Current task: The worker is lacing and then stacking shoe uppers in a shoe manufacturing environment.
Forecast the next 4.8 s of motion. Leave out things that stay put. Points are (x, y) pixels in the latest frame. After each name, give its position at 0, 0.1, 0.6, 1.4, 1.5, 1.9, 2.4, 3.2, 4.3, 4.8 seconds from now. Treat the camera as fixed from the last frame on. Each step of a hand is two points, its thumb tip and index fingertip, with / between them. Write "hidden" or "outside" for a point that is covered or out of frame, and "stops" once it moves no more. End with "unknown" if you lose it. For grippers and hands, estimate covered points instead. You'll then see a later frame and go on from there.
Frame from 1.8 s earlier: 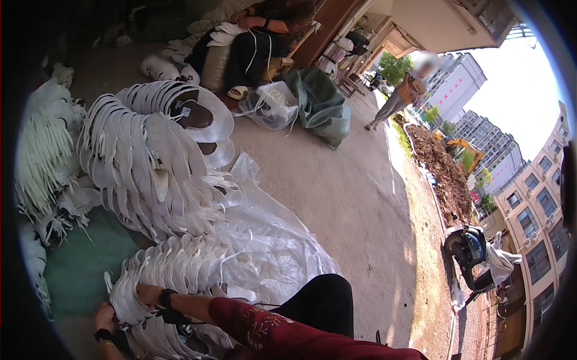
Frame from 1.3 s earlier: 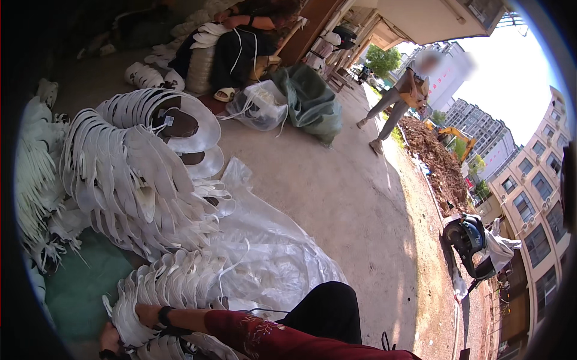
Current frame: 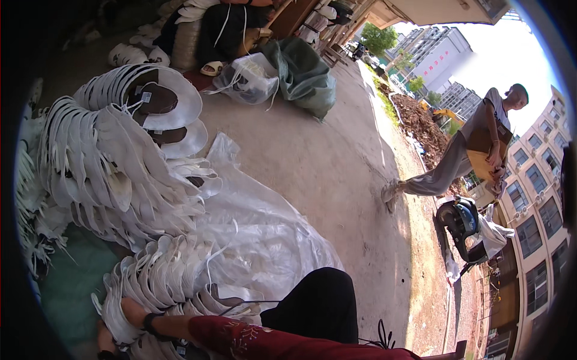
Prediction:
stack of white shoe uppers: (160, 274) (156, 272) (164, 266) (144, 277) (138, 275) (141, 277) (149, 294) (147, 279) (151, 286) (144, 290)
white tying lace: (219, 250) (219, 250) (219, 250) (165, 292) (157, 298) (137, 313) (128, 242) (125, 286) (135, 291) hidden
left hand: (109, 319)/(109, 313) (106, 315)/(110, 310) (113, 308)/(97, 299) (123, 307)/(109, 300) (121, 306)/(108, 299) (119, 309)/(106, 301) (126, 269)/(130, 269) (130, 289)/(130, 290) (146, 304)/(150, 304) (147, 317)/(147, 309)
right hand: (123, 311)/(123, 310) (124, 307)/(123, 303) (130, 312)/(131, 312) (134, 312)/(141, 312) (131, 312)/(136, 313) (135, 310)/(142, 310) (163, 222)/(164, 237) (191, 276)/(182, 268) (186, 297)/(176, 291) (170, 291)/(161, 285)

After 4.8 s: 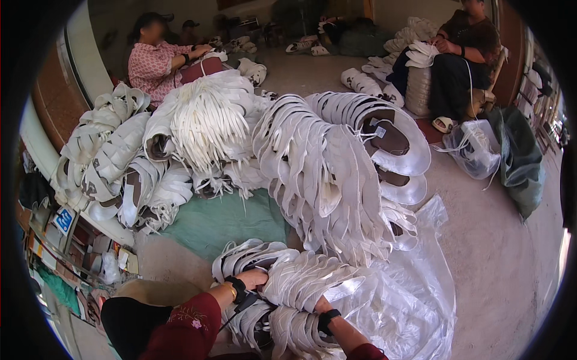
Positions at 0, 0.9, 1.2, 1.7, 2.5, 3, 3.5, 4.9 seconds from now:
stack of white shoe uppers: (287, 273) (294, 269) (294, 268) (289, 269) (283, 269) (308, 275) (295, 269) (287, 264)
white tying lace: hidden hidden hidden hidden (268, 265) hidden hidden (333, 281)
left hand: (266, 288)/(273, 284) (277, 275)/(278, 274) (281, 275)/(278, 275) (273, 269)/(270, 268) (269, 272)/(268, 264) (256, 262)/(247, 251) (256, 277)/(239, 251) (322, 290)/(321, 266)
right hand: (305, 292)/(303, 282) (309, 277)/(301, 273) (313, 275)/(304, 271) (312, 274)/(303, 269) (305, 273)/(304, 264) (322, 294)/(320, 284) (316, 285)/(315, 276) (343, 282)/(339, 280)

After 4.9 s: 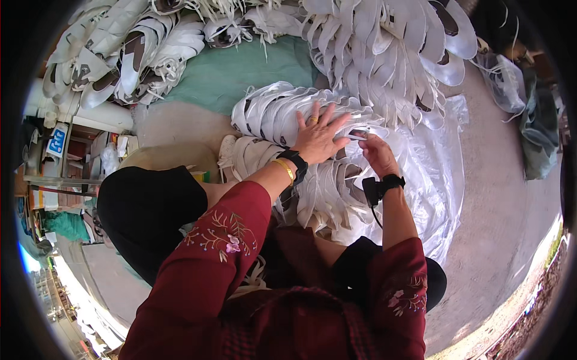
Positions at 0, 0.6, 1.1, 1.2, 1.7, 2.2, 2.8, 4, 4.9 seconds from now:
stack of white shoe uppers: (302, 184) (293, 184) (291, 184) (292, 184) (281, 182) (285, 191) (275, 182) (299, 190) (299, 190)
white tying lace: (357, 137) hidden hidden hidden hidden hidden hidden (365, 171) (353, 165)
left hand: (348, 142)/(349, 116) (277, 157)/(263, 136) (272, 162)/(280, 144) (275, 158)/(281, 144) (271, 156)/(280, 142) (280, 157)/(282, 143) (310, 159)/(297, 145) (358, 167)/(359, 164) (354, 156)/(354, 156)
right hand: (368, 139)/(363, 137) (316, 184)/(335, 183) (314, 201)/(330, 192) (309, 205)/(322, 194) (316, 204)/(329, 191) (319, 197)/(340, 193) (294, 185)/(301, 184) (362, 169)/(363, 176) (381, 169)/(378, 171)

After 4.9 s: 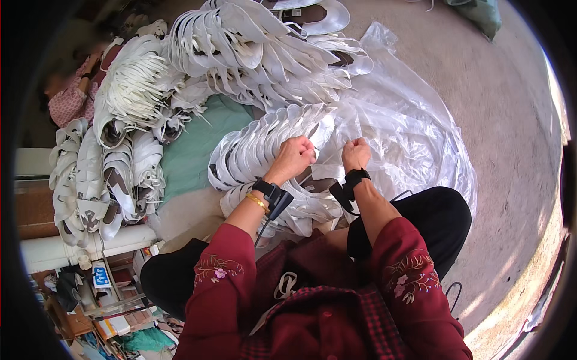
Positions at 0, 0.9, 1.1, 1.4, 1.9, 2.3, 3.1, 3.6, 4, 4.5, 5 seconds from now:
white tying lace: (320, 157) (315, 170) (313, 170) (310, 161) (303, 166) (280, 160) (314, 137) (316, 146) (329, 150) (336, 149) (324, 146)
left hand: (311, 151)/(312, 151) (310, 171)/(307, 173) (309, 172)/(310, 170) (303, 163)/(305, 161) (280, 157)/(279, 163) (253, 136)/(253, 157) (294, 139)/(295, 148) (308, 158)/(308, 158) (315, 164)/(314, 161) (311, 163)/(309, 160) (313, 154)/(310, 152)
right hand: (347, 142)/(348, 145) (323, 160)/(317, 160) (312, 174)/(312, 175) (307, 167)/(307, 169) (328, 173)/(327, 174) (295, 142)/(298, 155) (300, 152)/(305, 159) (328, 138)/(325, 146) (339, 137)/(339, 137) (354, 134)/(358, 132) (309, 156)/(305, 156)

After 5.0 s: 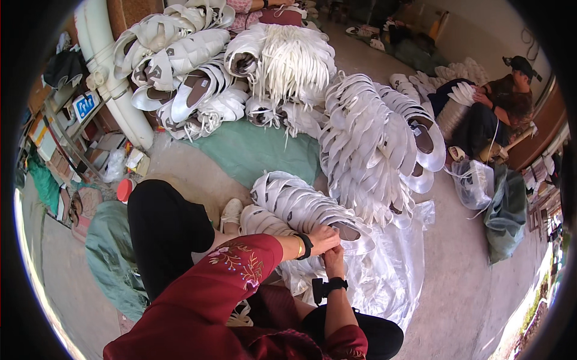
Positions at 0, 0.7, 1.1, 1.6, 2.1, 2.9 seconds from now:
stack of white shoe uppers: (307, 207) (307, 207) (307, 207) (316, 216) (433, 215) (416, 232)
stack of white shoe uppers: (284, 243) (284, 243) (284, 243) (281, 251) (402, 270) (409, 273)
white tying lace: (341, 246) (335, 235) (312, 242) hidden hidden hidden
left hand: (330, 244)/(329, 241) (322, 243)/(322, 241) (302, 232)/(301, 229) (260, 214)/(249, 208) (351, 232)/(344, 201) (225, 188)/(240, 173)
right hand: (326, 242)/(323, 239) (329, 239)/(325, 239) (328, 247)/(329, 244) (307, 229)/(311, 234) (440, 245)/(435, 242) (423, 297)/(419, 293)

